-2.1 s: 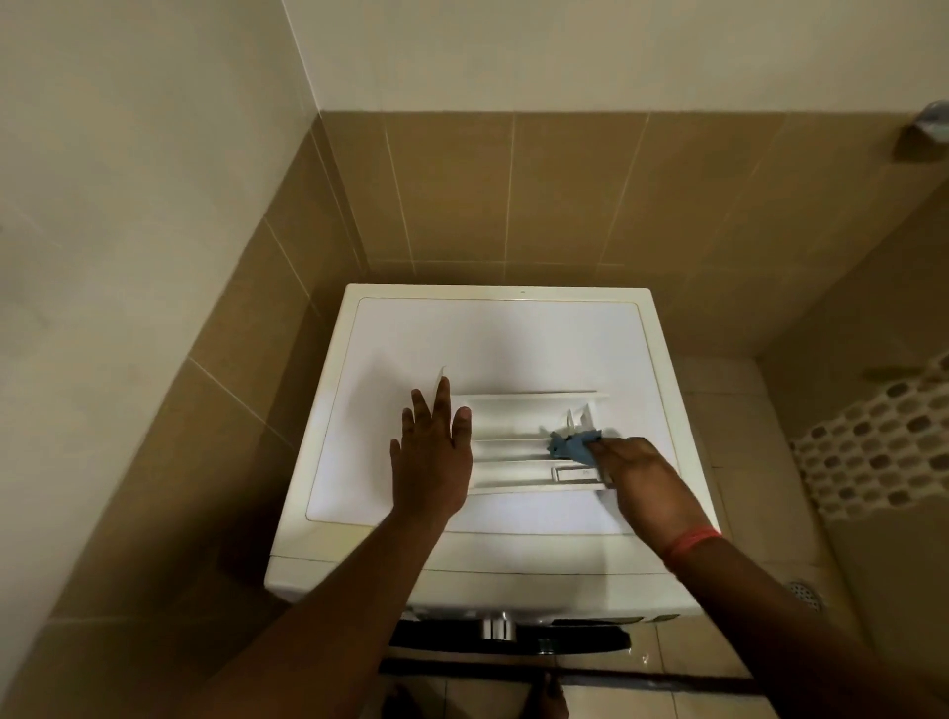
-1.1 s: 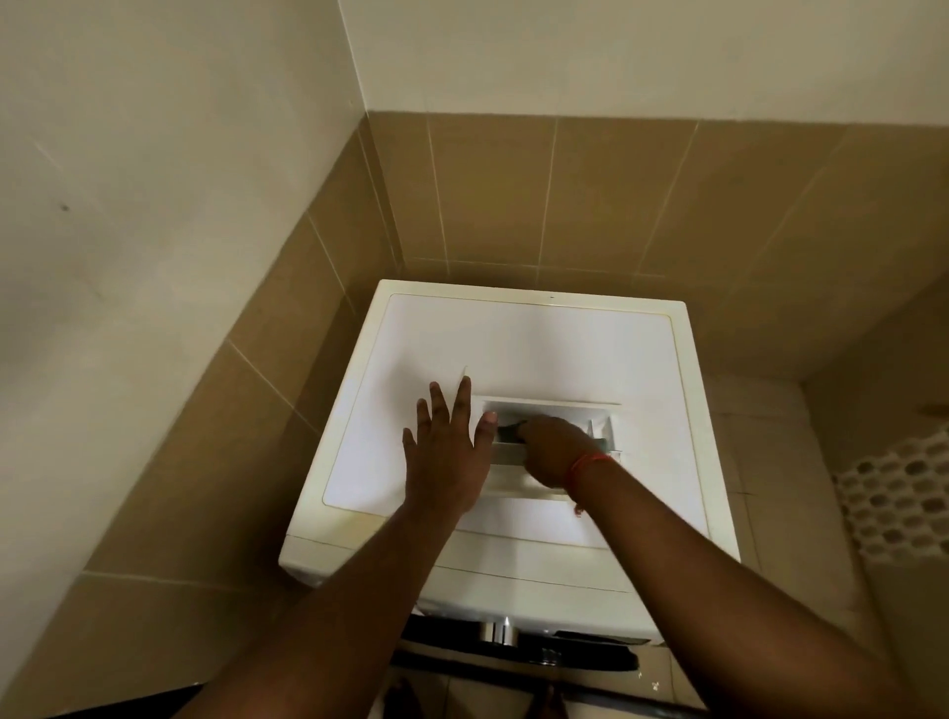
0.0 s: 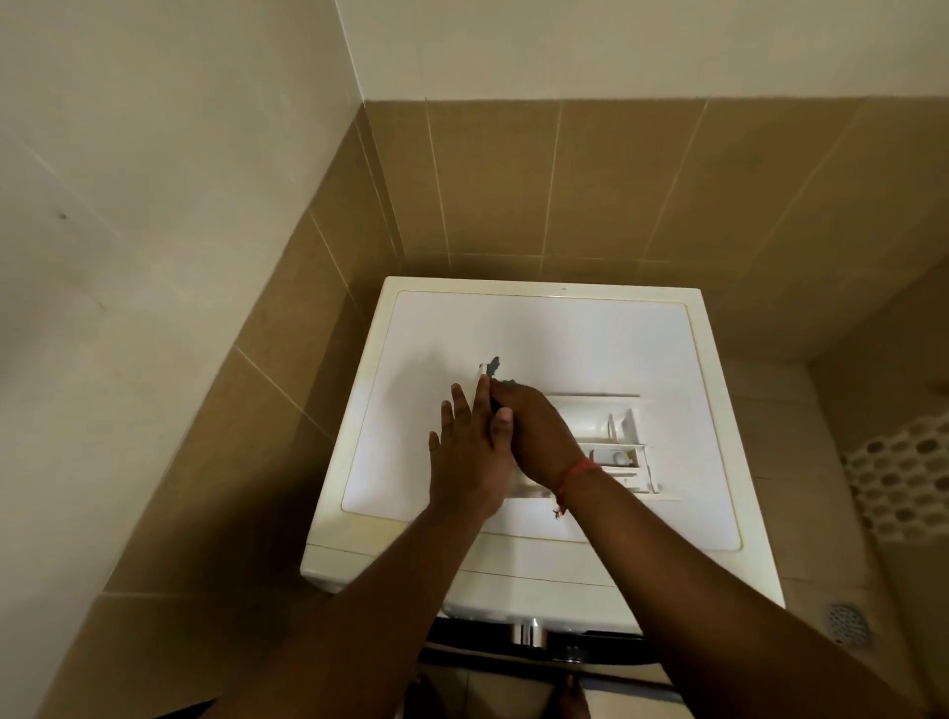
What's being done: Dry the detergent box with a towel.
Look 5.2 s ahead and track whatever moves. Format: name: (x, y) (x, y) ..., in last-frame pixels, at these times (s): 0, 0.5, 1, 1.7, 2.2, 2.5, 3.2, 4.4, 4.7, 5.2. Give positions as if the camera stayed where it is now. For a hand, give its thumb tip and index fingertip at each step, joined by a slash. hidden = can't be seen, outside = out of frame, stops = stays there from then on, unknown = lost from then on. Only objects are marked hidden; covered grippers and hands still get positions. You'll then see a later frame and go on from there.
blue towel: (494, 377) (568, 371) (526, 413) (540, 407) (522, 410) (547, 424) (635, 365) (525, 401) (500, 393) (515, 382)
right hand: (492, 407)/(486, 419) (596, 378)/(575, 354) (554, 442)/(514, 421) (513, 442)/(514, 457) (518, 433)/(510, 413) (581, 427)/(549, 422) (660, 394)/(640, 372) (557, 412)/(537, 384) (501, 389)/(486, 376) (530, 385)/(515, 363)

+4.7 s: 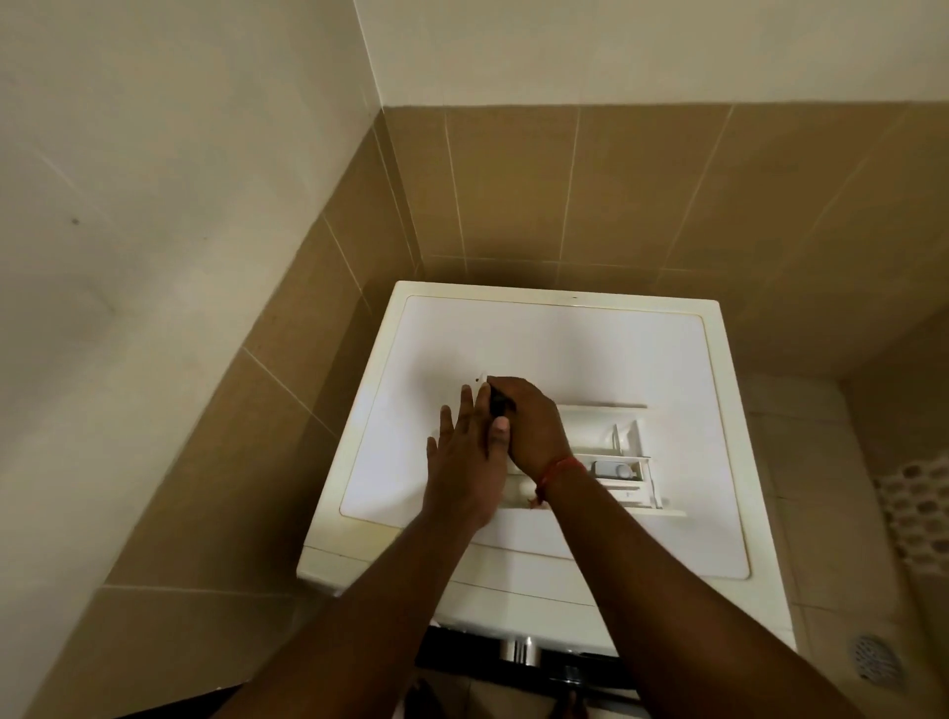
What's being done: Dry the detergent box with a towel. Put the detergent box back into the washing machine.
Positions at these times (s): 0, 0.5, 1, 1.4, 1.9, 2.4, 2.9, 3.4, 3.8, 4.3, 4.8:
white detergent drawer: (572, 455) (553, 460) (563, 461) (567, 460) (577, 462) (520, 473) (375, 558) outside outside outside outside
blue towel: (500, 402) (516, 391) (603, 411) (601, 421) (673, 438) (673, 458) (679, 468) stops
left hand: (503, 416)/(483, 381) (502, 417)/(482, 382) (505, 419)/(483, 380) (509, 422)/(484, 383) (486, 445)/(480, 383) (428, 466)/(405, 413) (328, 595)/(274, 542) outside/(166, 692) outside outside outside
right hand: (500, 398)/(485, 385) (530, 395)/(515, 372) (583, 407)/(589, 410) (577, 414)/(568, 418) (682, 435)/(672, 431) (712, 477)/(714, 455) (392, 601)/(443, 564) outside outside outside outside

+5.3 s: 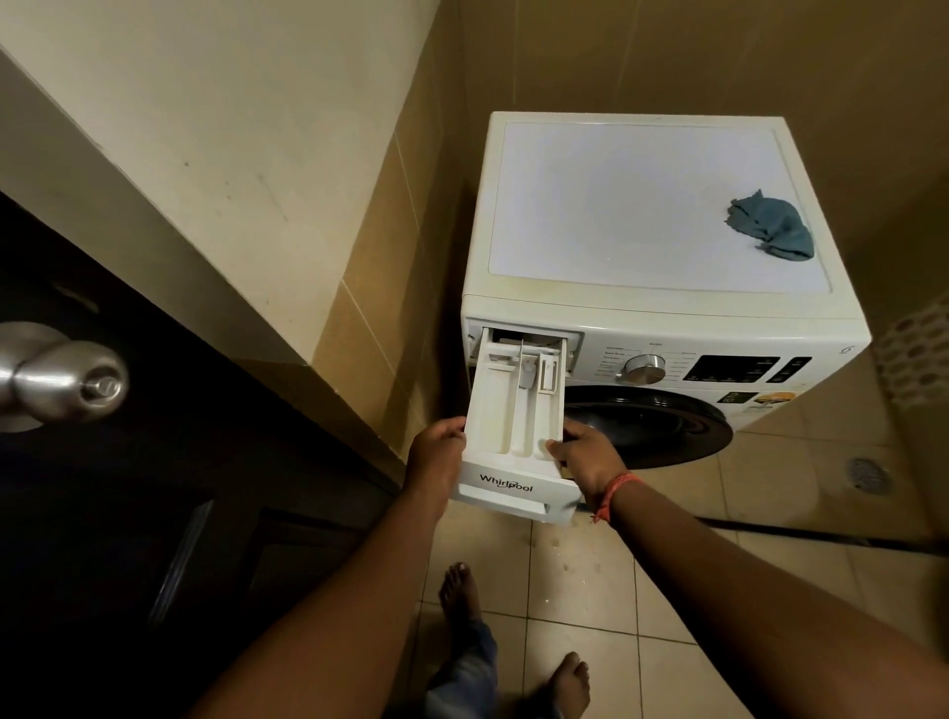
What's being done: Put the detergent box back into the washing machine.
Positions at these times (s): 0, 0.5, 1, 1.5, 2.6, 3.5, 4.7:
white detergent drawer: (516, 422) (513, 419) (519, 392) (519, 381) (521, 361) (521, 343) (518, 390)
left hand: (457, 439)/(470, 418) (459, 445)/(469, 422) (469, 402)/(479, 391) (499, 423)/(484, 387) (483, 367)/(465, 325) (462, 319)/(455, 330) (456, 394)/(464, 422)
right hand: (548, 449)/(540, 427) (547, 451)/(534, 424) (560, 407)/(551, 403) (537, 412)/(554, 381) (557, 384)/(581, 339) (562, 329)/(567, 342) (560, 414)/(564, 440)

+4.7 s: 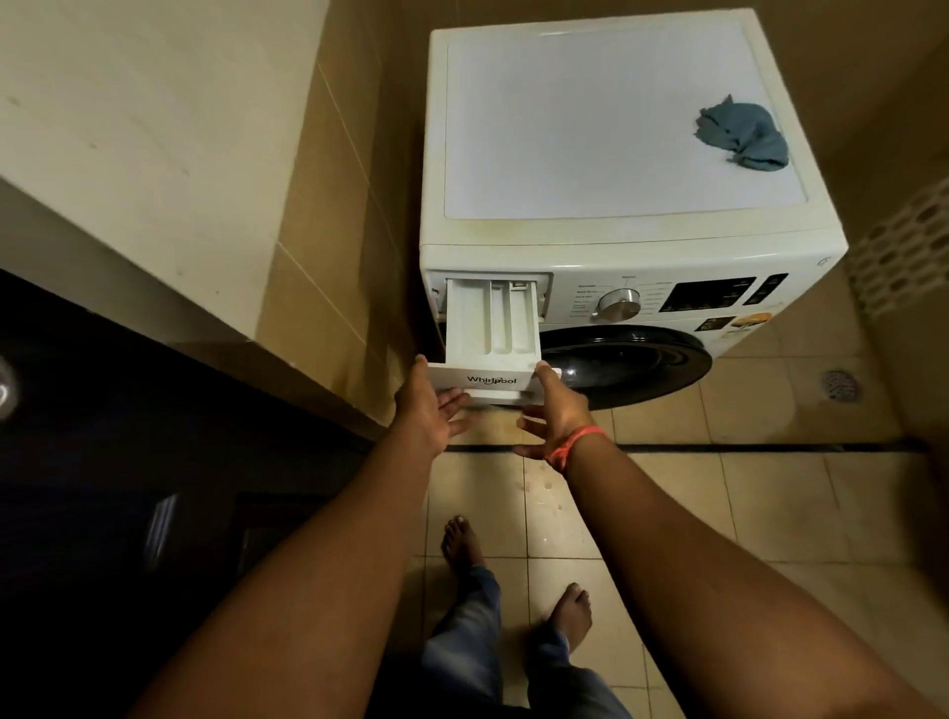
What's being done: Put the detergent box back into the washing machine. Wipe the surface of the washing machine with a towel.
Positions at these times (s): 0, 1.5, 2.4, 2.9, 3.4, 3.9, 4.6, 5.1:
white detergent drawer: (489, 341) (497, 289) stops
blue towel: (741, 133) (741, 133) (740, 126) (764, 143) (793, 209) (773, 226) (801, 231) (788, 240)
left hand: (423, 353)/(437, 381) (511, 235)/(495, 167) (677, 150)/(652, 130) (755, 124)/(745, 132) (773, 192)/(756, 206) (761, 189)/(700, 200) (735, 219)/(683, 205) (674, 220)/(623, 216)
right hand: (534, 361)/(542, 387) (563, 251)/(610, 200) (756, 128)/(761, 122) (768, 118)/(749, 102) (804, 178)/(786, 169) (779, 242)/(745, 215) (809, 245)/(767, 209) (798, 255)/(752, 222)

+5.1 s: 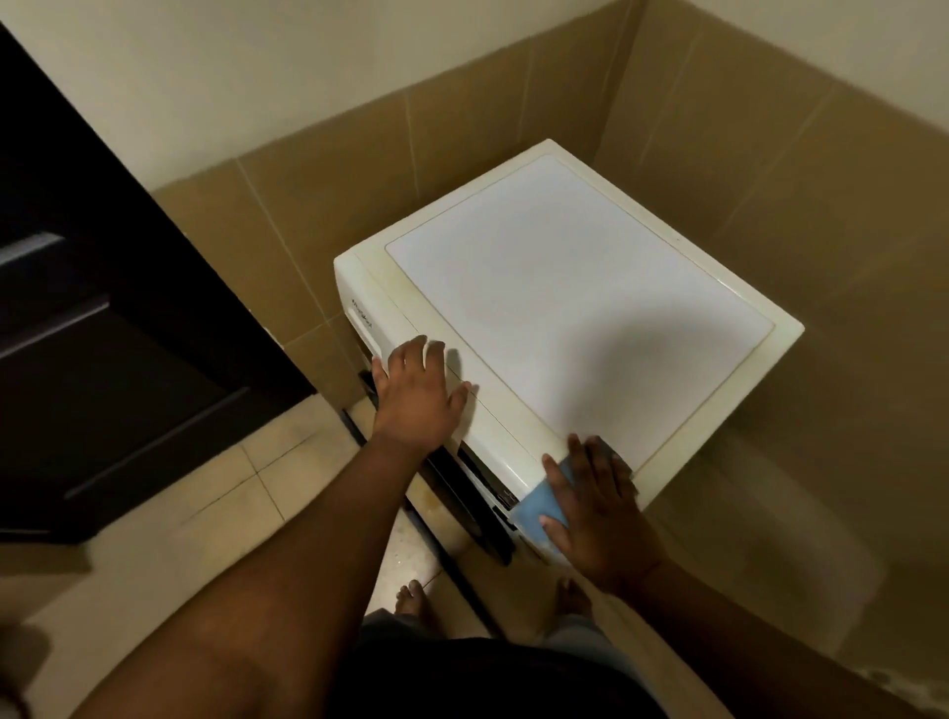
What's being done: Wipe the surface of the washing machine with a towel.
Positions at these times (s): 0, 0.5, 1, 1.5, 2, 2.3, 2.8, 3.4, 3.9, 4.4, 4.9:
blue towel: (559, 500) (590, 474) (588, 466) (568, 453) (565, 443) (659, 501) (697, 424) (749, 403) (770, 332) (774, 331) (769, 360)
left hand: (464, 382)/(437, 343) (507, 401)/(466, 374) (488, 465)/(439, 444) (482, 470)/(435, 448) (492, 456)/(449, 430) (507, 435)/(464, 410) (569, 401)/(534, 370) (590, 398)/(550, 368) (598, 397)/(562, 363) (598, 401)/(562, 367) (558, 403)/(519, 372)
right hand: (546, 516)/(554, 458) (542, 511)/(536, 452) (536, 502)/(525, 441) (521, 489)/(509, 430) (514, 479)/(504, 421) (617, 515)/(596, 463) (660, 430)/(648, 393) (706, 416)/(681, 380) (746, 334)/(739, 305) (735, 336)/(746, 305) (726, 371)/(721, 337)

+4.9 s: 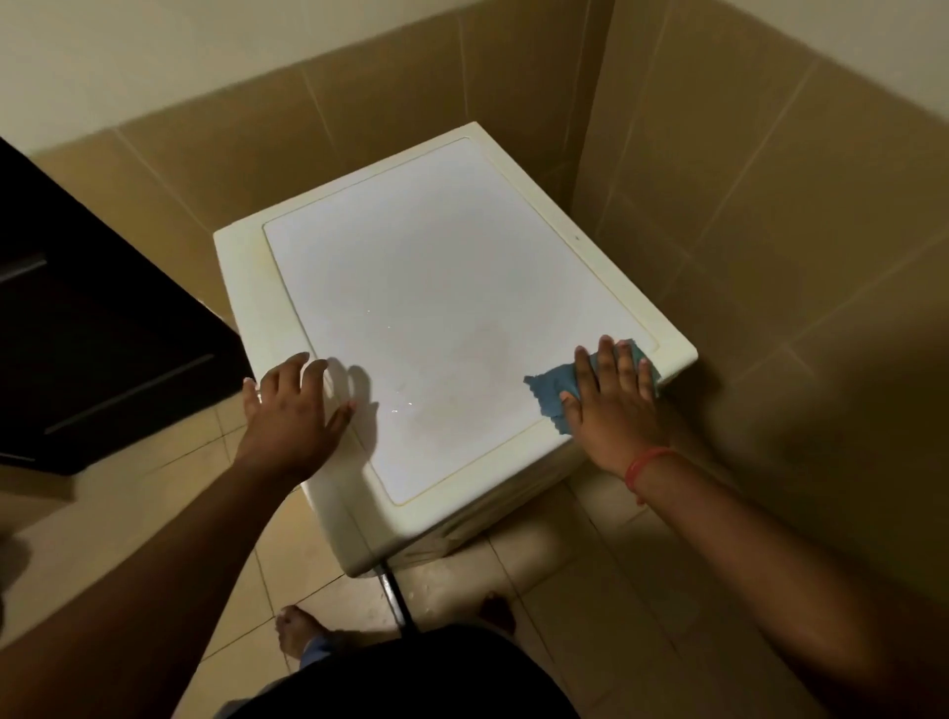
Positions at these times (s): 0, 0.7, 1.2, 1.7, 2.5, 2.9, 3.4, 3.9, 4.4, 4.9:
blue towel: (586, 384) (460, 417) (354, 449) (322, 450) (294, 405) (305, 399) (378, 427) (424, 390) (485, 333) (532, 329)
left hand: (351, 402)/(319, 364) (326, 408)/(294, 369) (285, 395)/(248, 362) (221, 414)/(190, 390) (145, 395)/(128, 369) (210, 383)/(179, 364) (289, 377)/(252, 350) (325, 351)/(289, 325) (329, 352)/(295, 330) (345, 347)/(312, 321)
right hand: (569, 392)/(586, 353) (439, 434)/(457, 387) (326, 469)/(350, 411) (289, 473)/(323, 414) (271, 427)/(305, 376) (280, 413)/(300, 361) (362, 440)/(368, 399) (421, 398)/(420, 360) (471, 338)/(487, 305) (529, 331)/(529, 303)

